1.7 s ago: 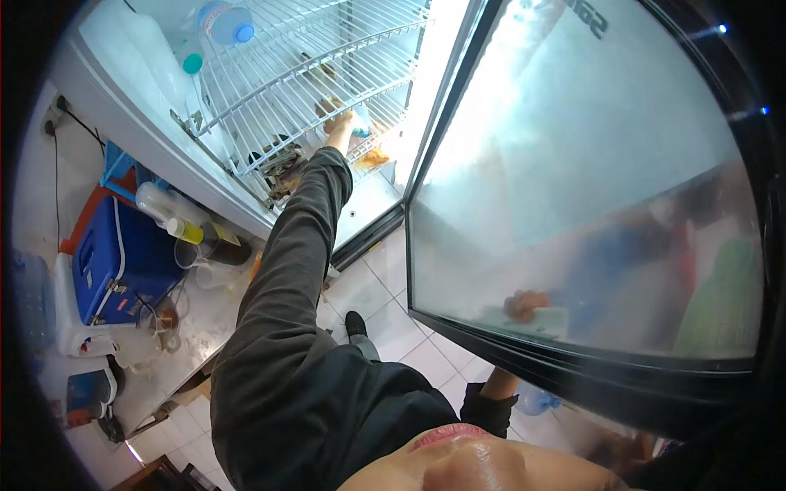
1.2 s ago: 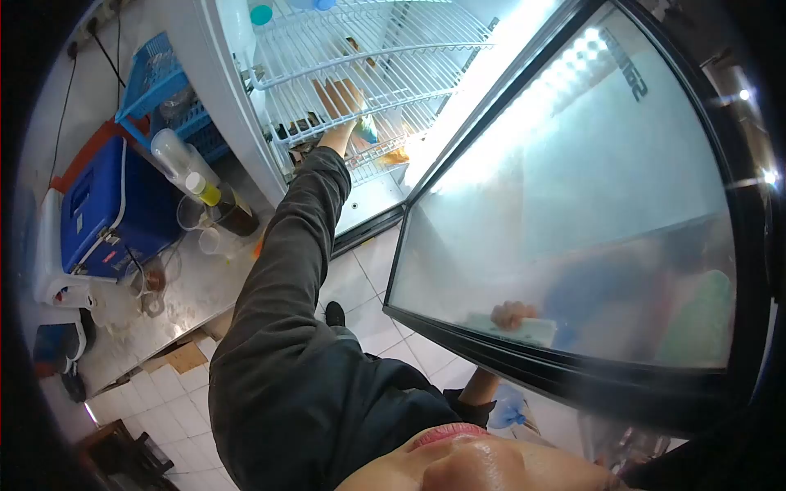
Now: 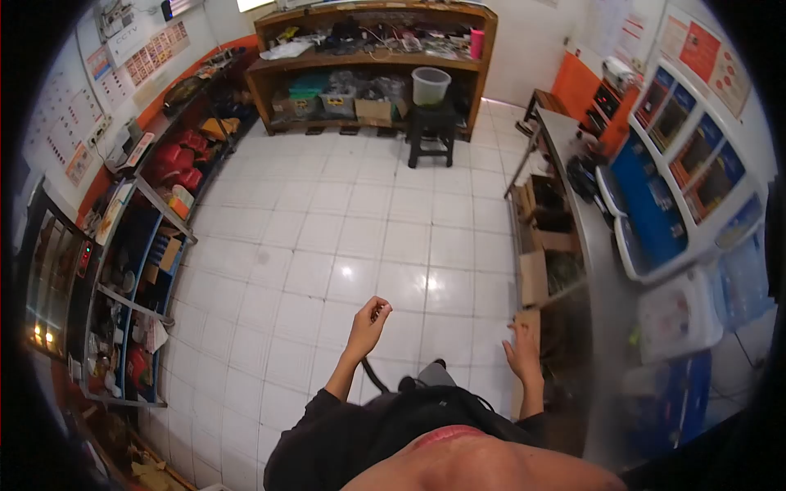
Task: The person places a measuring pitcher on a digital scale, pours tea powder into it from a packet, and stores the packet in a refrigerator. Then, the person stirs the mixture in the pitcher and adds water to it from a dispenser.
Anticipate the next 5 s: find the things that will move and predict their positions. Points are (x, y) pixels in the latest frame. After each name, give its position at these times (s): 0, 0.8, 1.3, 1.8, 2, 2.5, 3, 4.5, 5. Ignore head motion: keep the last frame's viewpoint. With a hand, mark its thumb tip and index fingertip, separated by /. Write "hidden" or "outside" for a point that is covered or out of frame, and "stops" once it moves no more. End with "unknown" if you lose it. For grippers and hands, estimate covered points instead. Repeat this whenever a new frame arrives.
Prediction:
left hand: (391, 307)/(389, 309) (249, 147)/(251, 149) (290, 58)/(293, 62) (301, 46)/(302, 47) (306, 30)/(307, 32) (316, 1)/outside (316, 0)/outside (317, 2)/(317, 1) (313, 15)/(313, 14)
right hand: (508, 344)/(513, 326) (326, 84)/(330, 83) (369, 69)/(371, 68) (341, 21)/(344, 22) (330, 10)/(330, 7) outside outside outside outside

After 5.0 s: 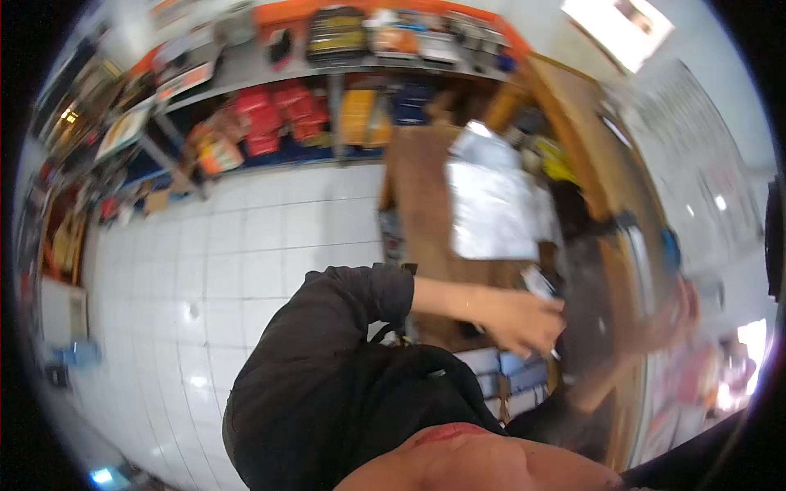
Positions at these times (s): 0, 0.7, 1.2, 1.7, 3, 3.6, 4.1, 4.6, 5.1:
large measuring pitcher with dark tea: hidden (174, 53) (174, 53) (171, 49) (46, 314) hidden hidden hidden hidden
left hand: (530, 356)/(544, 346) (184, 119)/(187, 116) (120, 149)/(122, 148) (119, 140)/(122, 139) (55, 351)/(58, 348) unknown
right hand: (679, 293)/(683, 277) (288, 46)/(286, 46) (157, 72)/(159, 68) (159, 57)/(158, 66) (48, 294)/(51, 290) unknown

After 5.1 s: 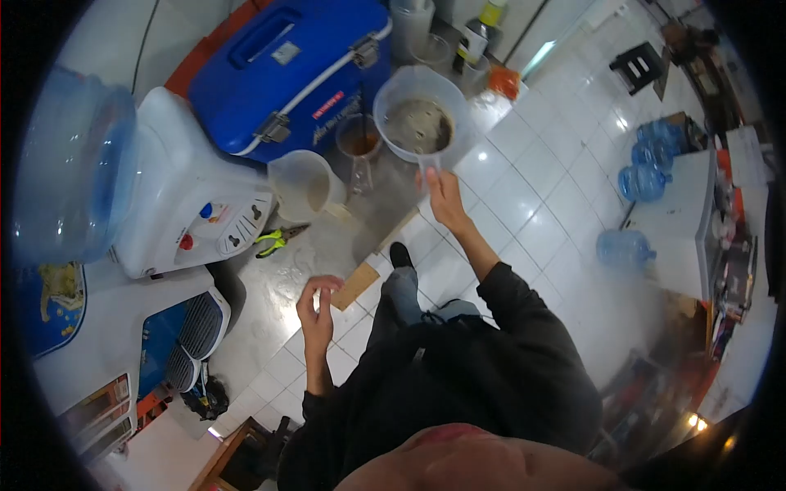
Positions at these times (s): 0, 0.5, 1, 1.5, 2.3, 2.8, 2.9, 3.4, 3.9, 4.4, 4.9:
large measuring pitcher with dark tea: (420, 117) (597, 304) hidden hidden hidden hidden hidden hidden hidden hidden hidden
digital scale with orange keypad: outside outside outside outside outside outside outside outside outside outside (595, 473)
left hand: (327, 285)/(334, 289) (601, 342)/(605, 347) (628, 419)/(626, 422) (611, 487)/(609, 487) outside outside outside outside outside outside (613, 467)/(603, 463)
right hand: (426, 170)/(424, 175) (569, 389)/(575, 382) (587, 472)/(592, 472) (483, 476)/(478, 475) outside outside outside unknown

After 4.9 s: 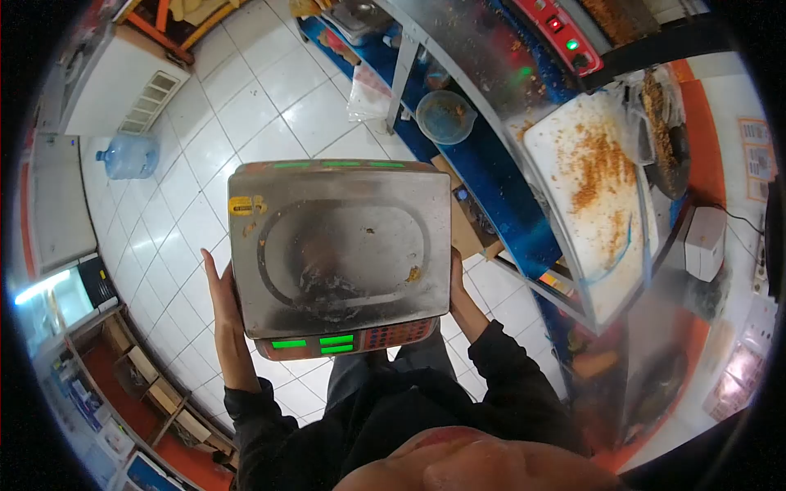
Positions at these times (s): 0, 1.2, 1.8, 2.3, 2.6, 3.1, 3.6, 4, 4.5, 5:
digital scale with orange keypad: (340, 255) (496, 199) (492, 197) (500, 194) stops
small round clear plastic container: (445, 117) (445, 117) (445, 117) (445, 117) (445, 117) (447, 107) (529, 198) stops
left hand: (204, 250)/(250, 250) (489, 106)/(494, 116) (349, 212)/(363, 213) (283, 360)/(297, 361) (326, 316)/(339, 316) (324, 337)/(334, 337) (336, 311)/(346, 311) (329, 327)/(340, 329) (333, 336)/(344, 336) (226, 366)/(230, 363)
right hand: (446, 243)/(427, 240) (541, 224)/(531, 219) (497, 268)/(507, 256) (499, 252)/(503, 255) (468, 210)/(477, 209) (444, 134)/(444, 129) (506, 231)/(515, 220) (502, 281)/(500, 256) (494, 271)/(500, 255) (379, 315)/(385, 312)

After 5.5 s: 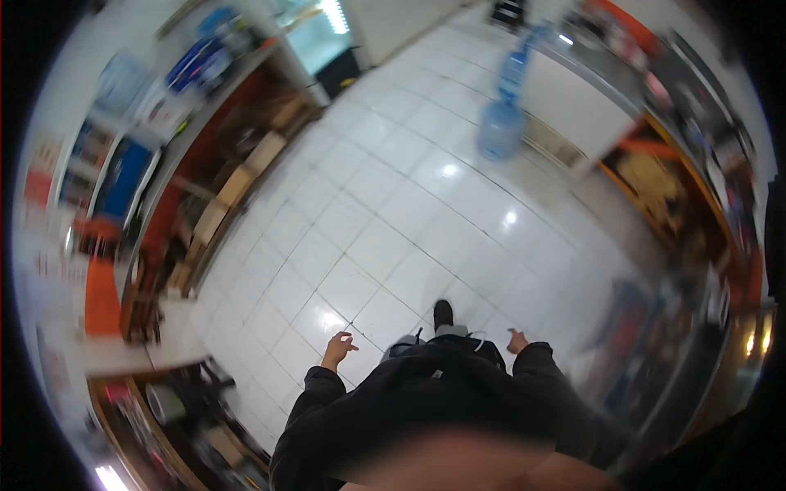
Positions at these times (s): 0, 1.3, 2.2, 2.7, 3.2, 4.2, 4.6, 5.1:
thin black stirrer: hidden hidden hidden (195, 53) (221, 64) stops
left hand: (350, 336)/(351, 337) (240, 182)/(242, 182) (178, 126)/(180, 126) (198, 88)/(200, 88) (211, 68)/(214, 71) stops
right hand: (503, 346)/(510, 329) (269, 78)/(272, 75) (209, 76)/(210, 76) (198, 45)/(196, 47) (225, 57)/(225, 59) (215, 64)/(216, 63) stops

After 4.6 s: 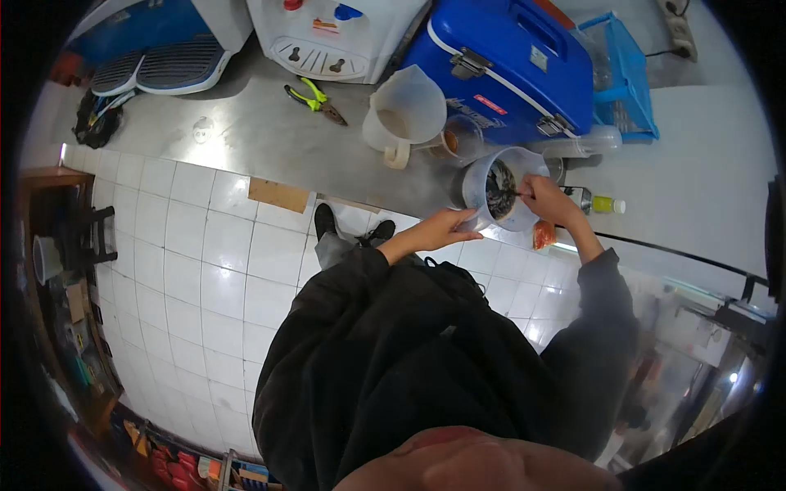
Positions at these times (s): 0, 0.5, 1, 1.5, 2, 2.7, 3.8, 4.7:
thin black stirrer: (512, 193) (511, 182) (505, 189) hidden hidden (499, 187) (503, 194) (507, 173)
right hand: (520, 194)/(522, 189) (514, 179)/(520, 179) (512, 194)/(512, 194) (505, 200)/(505, 197) (504, 192)/(505, 191) (498, 200)/(504, 193) (509, 196)/(511, 193) (508, 178)/(510, 170)

